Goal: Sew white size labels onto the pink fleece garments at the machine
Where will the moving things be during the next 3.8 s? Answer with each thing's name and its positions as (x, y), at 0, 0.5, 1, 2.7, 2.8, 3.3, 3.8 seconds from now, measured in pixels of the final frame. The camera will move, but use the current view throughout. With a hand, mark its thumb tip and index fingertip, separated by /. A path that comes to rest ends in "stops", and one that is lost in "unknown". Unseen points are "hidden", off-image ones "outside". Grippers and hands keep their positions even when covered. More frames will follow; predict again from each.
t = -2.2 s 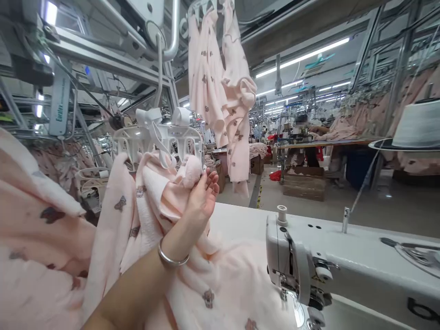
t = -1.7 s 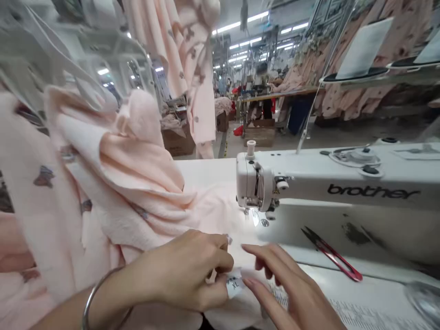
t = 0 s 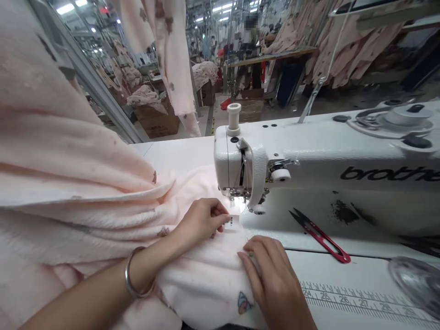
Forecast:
white size label: (234, 221) (233, 224) (233, 225) (230, 212) (230, 211) (230, 210) (230, 205)
pink fleece garment: (127, 211) (134, 208) (136, 208) (135, 201) (136, 200) (137, 197) (137, 193)
left hand: (229, 218)/(225, 221) (230, 219)/(227, 223) (230, 219)/(228, 223) (218, 238)/(229, 219) (218, 237)/(230, 217) (217, 232)/(229, 216) (220, 219)/(226, 211)
right hand: (245, 256)/(244, 255) (242, 250)/(240, 230) (243, 248)/(240, 230) unknown

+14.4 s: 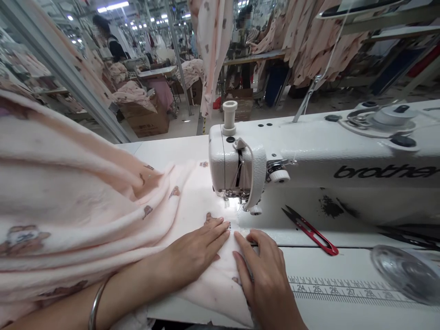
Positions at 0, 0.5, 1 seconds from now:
white size label: (232, 227) (232, 227) (226, 210)
left hand: (219, 253)/(235, 233) (214, 249)/(234, 235) (214, 231)/(226, 218)
right hand: (242, 253)/(240, 236) (246, 250)/(242, 232) (246, 219)/(235, 206)

